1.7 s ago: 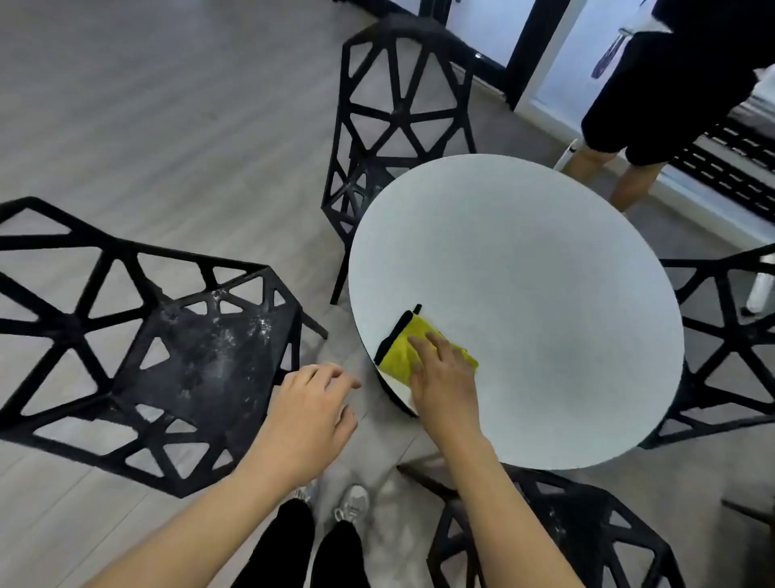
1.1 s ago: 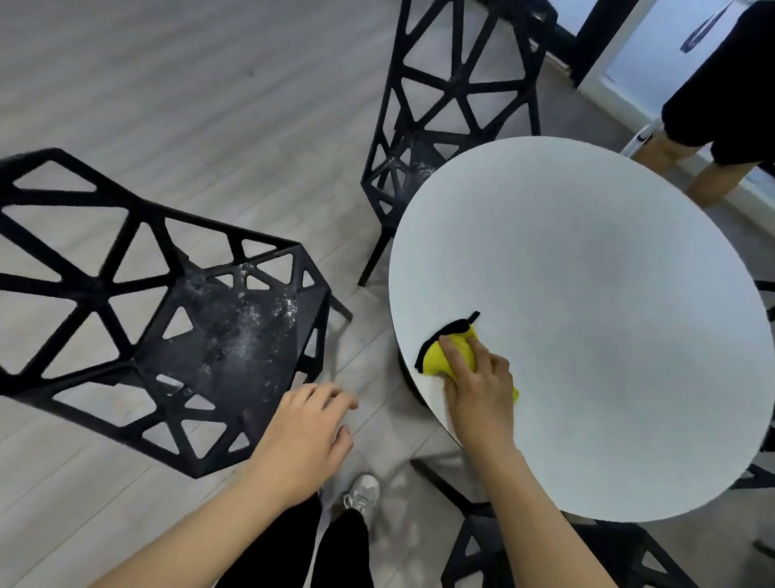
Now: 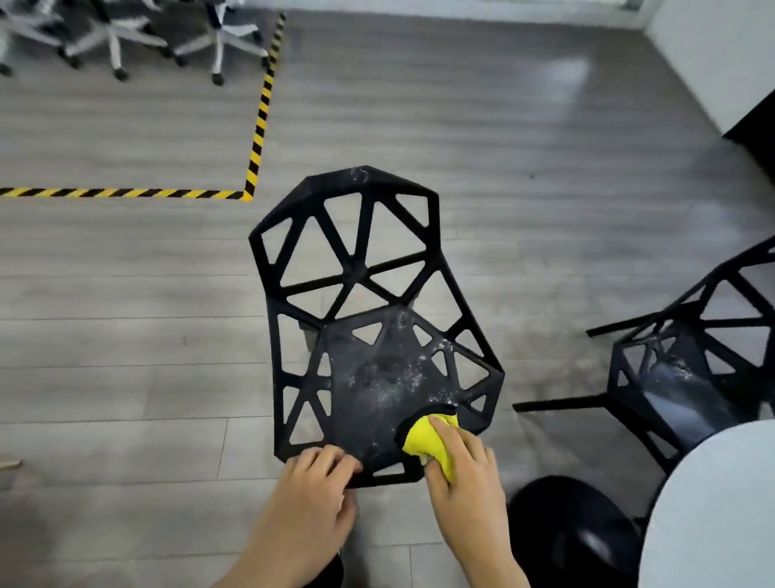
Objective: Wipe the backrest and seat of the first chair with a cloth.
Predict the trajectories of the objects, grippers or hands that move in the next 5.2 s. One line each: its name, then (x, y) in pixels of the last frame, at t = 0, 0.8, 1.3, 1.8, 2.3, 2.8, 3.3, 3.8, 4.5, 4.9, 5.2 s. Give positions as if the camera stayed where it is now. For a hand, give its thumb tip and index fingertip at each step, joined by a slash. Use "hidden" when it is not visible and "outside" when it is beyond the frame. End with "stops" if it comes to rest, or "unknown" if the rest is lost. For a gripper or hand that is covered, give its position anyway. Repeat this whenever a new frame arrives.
yellow cloth with black trim: (430, 438) (382, 268) (377, 159) (319, 163) (397, 162) (359, 152) (386, 166) (357, 181) (263, 260) (276, 256) (330, 212)
left hand: (347, 516)/(359, 488) (324, 309)/(331, 296) (282, 198)/(280, 187) (276, 200)/(279, 213) (273, 203)/(278, 212) (271, 203)/(278, 213) (274, 209)/(279, 210) (254, 268)/(268, 264) (257, 278)/(271, 277) (259, 272)/(272, 271) (251, 264)/(248, 246)
right hand: (426, 460)/(430, 417) (380, 278)/(383, 252) (377, 176)/(383, 146) (316, 175)/(322, 159) (405, 161)/(415, 171) (366, 154)/(379, 159) (392, 166)/(405, 180) (358, 198)/(358, 175) (273, 275)/(262, 258) (287, 274)/(275, 257) (338, 228)/(322, 208)

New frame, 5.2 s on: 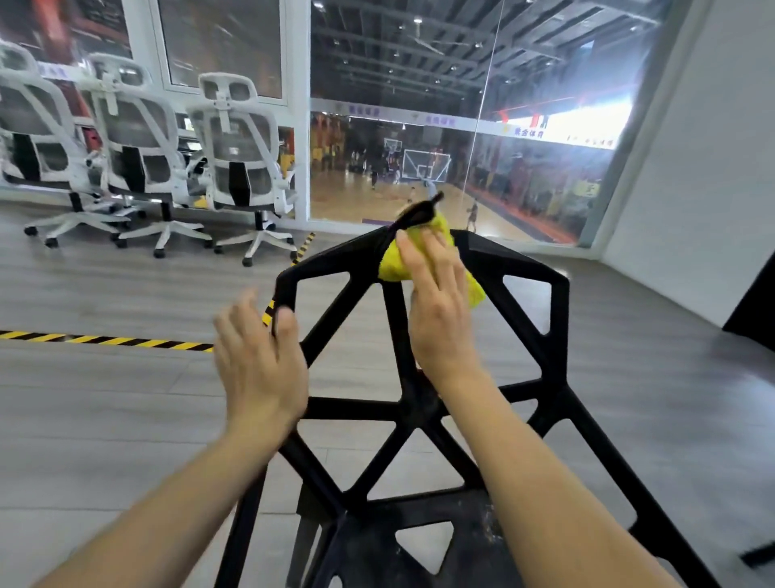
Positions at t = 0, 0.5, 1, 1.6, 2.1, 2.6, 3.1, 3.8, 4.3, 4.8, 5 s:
yellow cloth with black trim: (421, 249) (415, 356) (442, 362) (471, 289) (555, 358) (563, 359) (423, 240) (418, 279) (425, 403) (407, 405) (419, 407)
left hand: (280, 308)/(277, 293) (380, 249)/(365, 229) (384, 251)/(363, 231) (381, 250)/(363, 228) (384, 250)/(364, 230) (384, 250)/(362, 231) (380, 248)/(362, 233) (381, 293)/(379, 253) (364, 413)/(352, 411) (355, 415)/(352, 411) (354, 414)/(354, 409)
right hand: (429, 279)/(412, 237) (407, 370)/(391, 358) (447, 382)/(428, 353) (478, 305)/(459, 276) (543, 376)/(527, 350) (570, 385)/(557, 348) (413, 268)/(400, 235) (421, 305)/(403, 278) (430, 431)/(418, 396) (405, 422)/(418, 383) (423, 415)/(431, 378)

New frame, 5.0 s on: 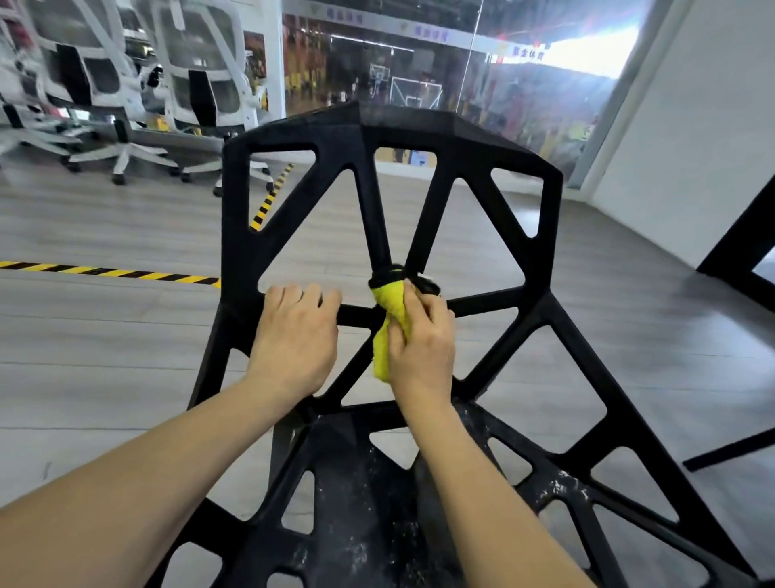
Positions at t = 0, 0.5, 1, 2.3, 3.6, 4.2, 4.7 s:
yellow cloth with black trim: (395, 310) (400, 312) (398, 290) (419, 304) (408, 286) (391, 278) (372, 311)
left hand: (324, 315)/(324, 312) (323, 316)/(322, 314) (323, 316)/(321, 315) (324, 312)/(323, 311) (322, 315)/(326, 315) (325, 316)/(329, 313) (220, 358)/(219, 289)
right hand: (398, 318)/(408, 280) (407, 327)/(410, 286) (403, 306)/(408, 265) (421, 303)/(436, 269) (417, 298)/(419, 261) (411, 298)/(395, 254) (369, 327)/(397, 288)

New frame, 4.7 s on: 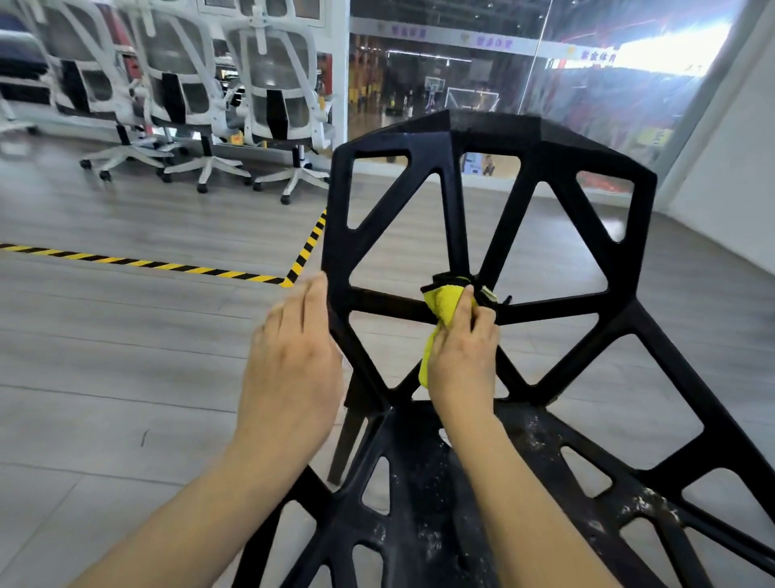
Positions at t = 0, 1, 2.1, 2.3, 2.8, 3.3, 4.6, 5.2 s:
yellow cloth with black trim: (449, 310) (419, 342) (458, 350) (461, 337) (477, 354) (628, 298) (430, 411) (399, 421)
left hand: (321, 341)/(324, 280) (321, 362)/(335, 325) (405, 350)/(425, 324) (413, 331)/(424, 299) (421, 335)/(423, 307) (419, 337)/(422, 306) (313, 455)/(339, 387) (306, 441)/(327, 386)
right hand: (446, 325)/(475, 289) (432, 355)/(438, 315) (470, 361)/(471, 324) (479, 347)/(465, 319) (496, 353)/(488, 331) (634, 312)/(617, 289) (439, 428)/(426, 395) (393, 419)/(399, 406)

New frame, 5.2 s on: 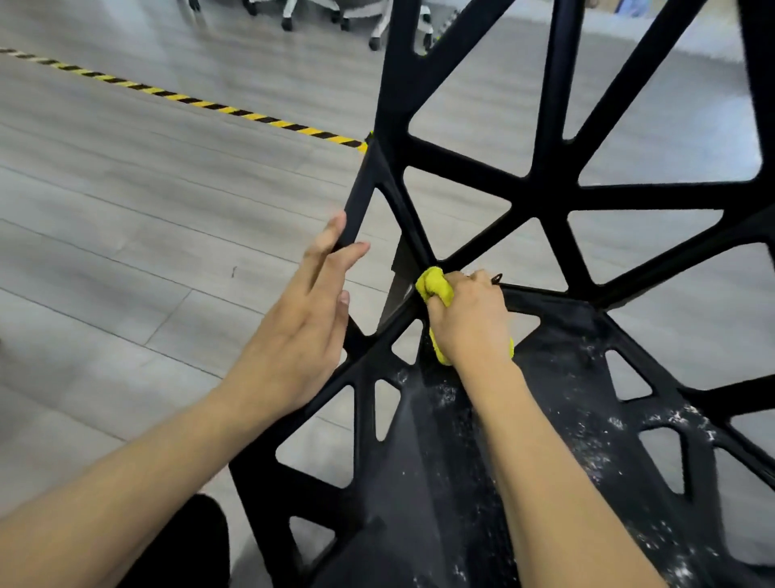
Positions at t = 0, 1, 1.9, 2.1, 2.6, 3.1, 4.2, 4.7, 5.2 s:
yellow cloth with black trim: (441, 297) (489, 341) (466, 305) (467, 309) (442, 353) (536, 369) (455, 291) (524, 303) (470, 289)
left hand: (337, 290)/(364, 243) (362, 405)/(367, 381) (387, 414)/(396, 363) (394, 418)/(404, 364) (381, 409)/(394, 361) (372, 417)/(383, 381) (393, 416)/(392, 345) stops
right hand: (434, 294)/(444, 283) (488, 379)/(492, 336) (441, 297)/(443, 283) (444, 291)/(441, 280) (412, 335)/(426, 327) (527, 372)/(519, 339) (447, 275)/(471, 260) (480, 276)/(481, 261) (456, 266)/(464, 246)

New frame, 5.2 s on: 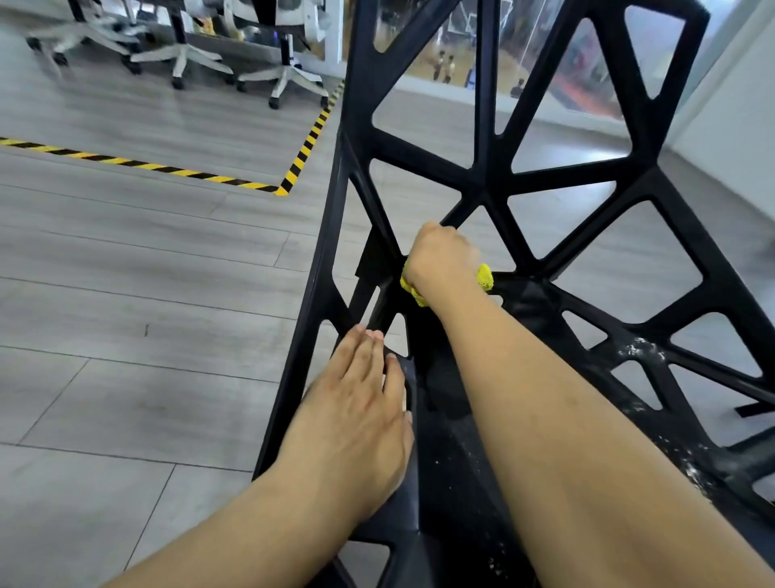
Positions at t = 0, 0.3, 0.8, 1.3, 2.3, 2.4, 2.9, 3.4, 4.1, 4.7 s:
yellow cloth with black trim: (443, 281) (415, 282) (402, 390) (319, 246) (360, 335) (347, 364) (493, 375) (426, 441) (420, 491) (433, 508)
left hand: (419, 402)/(401, 330) (404, 387)/(389, 332) (274, 387)/(282, 331) (247, 388)/(301, 341) (301, 393)/(306, 308) (301, 395)/(304, 310) (360, 434)/(361, 356) (444, 459)/(415, 386) (408, 441)/(432, 393) (442, 404)/(447, 391)
right hand: (428, 261)/(430, 243) (409, 277)/(417, 259) (394, 390)/(386, 357) (320, 249)/(330, 206) (360, 342)/(351, 322) (334, 380)/(335, 362) (507, 381)/(509, 353) (409, 448)/(393, 401) (386, 546)/(403, 470) (412, 551)/(416, 488)

